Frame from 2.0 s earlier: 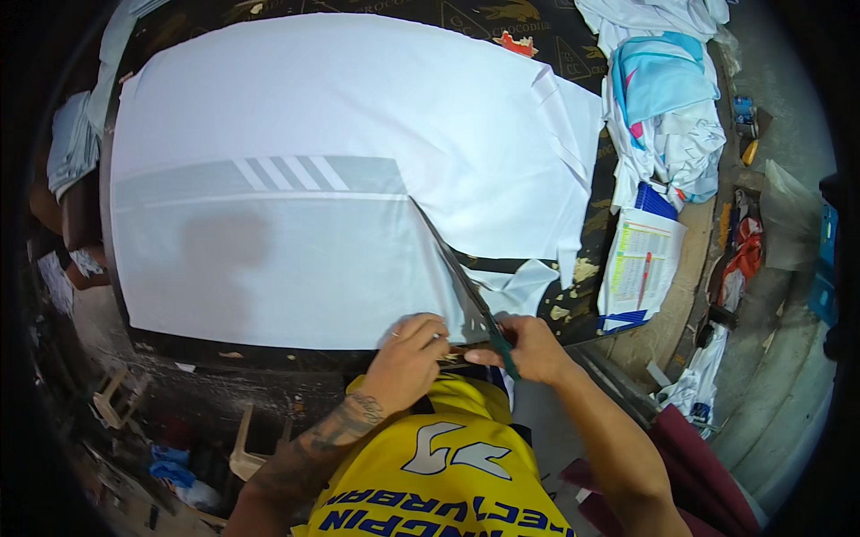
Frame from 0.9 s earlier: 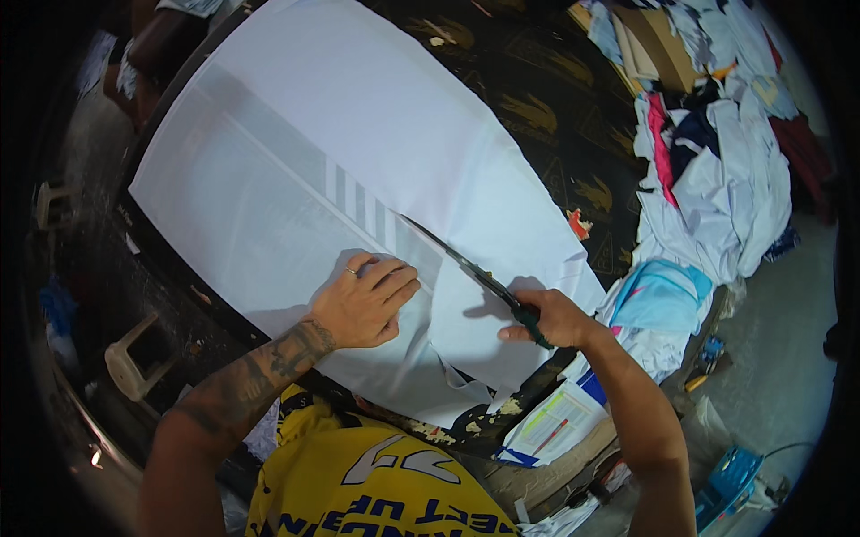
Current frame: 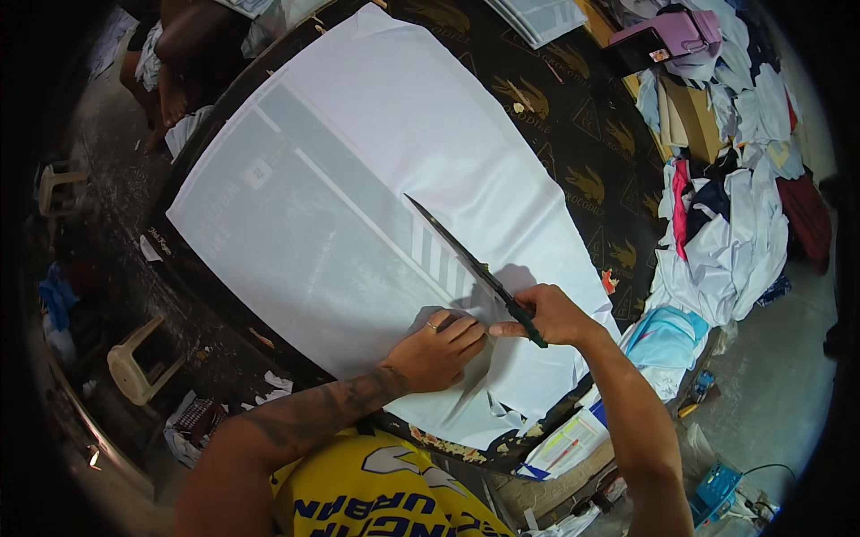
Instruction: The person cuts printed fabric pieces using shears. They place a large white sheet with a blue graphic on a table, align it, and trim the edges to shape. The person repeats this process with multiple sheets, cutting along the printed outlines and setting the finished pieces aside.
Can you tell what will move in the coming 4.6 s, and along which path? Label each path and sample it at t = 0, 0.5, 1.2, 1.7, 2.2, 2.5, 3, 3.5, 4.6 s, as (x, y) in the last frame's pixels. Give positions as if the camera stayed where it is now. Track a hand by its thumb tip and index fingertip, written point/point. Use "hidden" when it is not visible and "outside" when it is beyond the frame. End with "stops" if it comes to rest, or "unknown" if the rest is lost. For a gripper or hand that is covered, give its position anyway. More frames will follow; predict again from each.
green-handled shears: (489, 279) (448, 235) (377, 157) (487, 244) (414, 477) (401, 462) (368, 445) (395, 424) (424, 419)
pale blue striped fabric panel: (322, 242) (322, 242) (322, 242) (322, 242) (322, 242) (367, 227) (378, 239) (369, 236) (354, 247)
large white fabric offcut: (457, 161) (457, 161) (457, 161) (457, 161) (563, 456) outside hidden hidden hidden
left hand: (458, 368)/(477, 342) (467, 374)/(483, 344) (474, 372)/(487, 349) (378, 170)/(357, 121) (512, 502)/(532, 492) (493, 402)/(515, 384) (462, 401)/(468, 397) (434, 405)/(437, 402) (431, 389)/(450, 376)
right hand: (486, 331)/(526, 328) (449, 289)/(494, 287) (372, 211)/(436, 211) (457, 302)/(490, 325) (384, 483)/(373, 495) (370, 471)/(356, 478) (332, 452)/(327, 447) (362, 429)/(345, 431) (405, 414)/(378, 424)

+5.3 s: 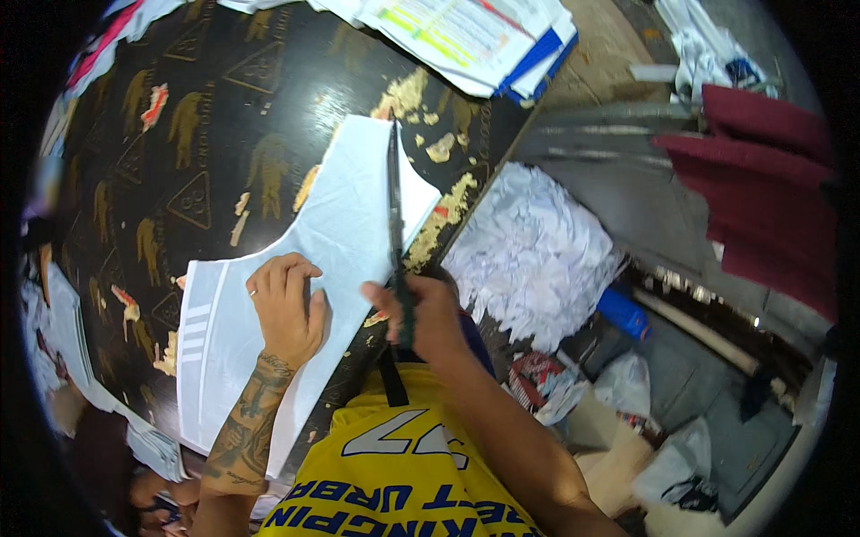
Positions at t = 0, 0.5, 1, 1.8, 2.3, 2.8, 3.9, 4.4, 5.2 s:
green-handled shears: (396, 242) (502, 75) (400, 185) (485, 135) (525, 168) (492, 212) (443, 235) (412, 243) (442, 124)
pale blue striped fabric panel: (289, 295) (289, 295) (274, 275) (247, 320) (252, 318) (264, 321) (279, 318) (266, 324) (257, 339)
left hand: (317, 292)/(312, 272) (515, 282)/(507, 236) (202, 390)/(183, 417) (366, 236)/(362, 230) (398, 300)/(385, 289) (408, 293)/(392, 283) (418, 295)/(400, 279) (419, 293)/(403, 277) (426, 242)/(373, 224)
right hand: (364, 284)/(385, 310) (513, 149)/(541, 162) (429, 223)/(468, 227) (523, 170)/(553, 164) (578, 191)/(579, 172) (544, 245)/(540, 213) (498, 273)/(524, 239) (465, 290)/(498, 248) (525, 130)/(531, 98)

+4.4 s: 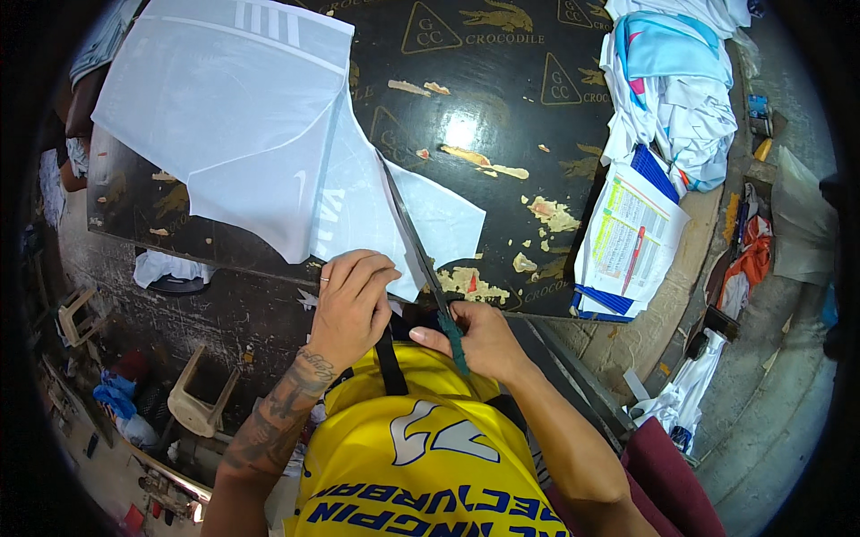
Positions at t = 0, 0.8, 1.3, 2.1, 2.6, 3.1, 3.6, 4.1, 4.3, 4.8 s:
green-handled shears: (427, 268) (533, 254) (505, 239) (401, 224) (386, 216) (366, 212) (341, 166) (335, 143) (335, 136) (490, 152)
pale blue striped fabric panel: (275, 134) (268, 129) (268, 129) (225, 104) (230, 103) (233, 102) (228, 96) (225, 96) (225, 98) (231, 92)
left hand: (382, 295)/(395, 274) (434, 282)/(439, 227) (427, 280)/(439, 234) (344, 205)/(344, 190) (342, 197)/(345, 176) (304, 199)/(318, 180) (296, 199)/(314, 182) (290, 196)/(312, 184) (288, 201)/(309, 186) (320, 145)/(339, 118)
right hand: (413, 339)/(454, 346) (559, 320)/(579, 312) (515, 291)/(538, 277) (400, 294)/(431, 295) (373, 291)/(409, 303) (338, 287)/(374, 309) (306, 250)/(343, 277) (293, 221)/(328, 249) (288, 215)/(327, 244) (450, 219)/(469, 249)

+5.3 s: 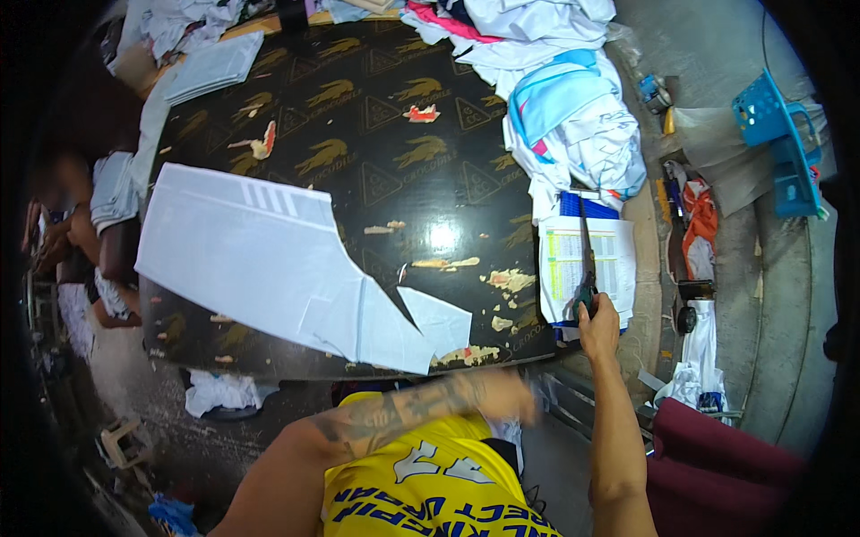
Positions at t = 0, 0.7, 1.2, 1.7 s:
pale blue striped fabric panel: (282, 262) (268, 261) (267, 271) (223, 258)
left hand: (523, 394)/(525, 376) (322, 312)/(302, 304) (413, 338)/(399, 314) (338, 342)/(352, 321)
right hand: (580, 305)/(593, 303) (443, 311)/(448, 301) (446, 281)/(448, 273) (336, 292)/(340, 286)

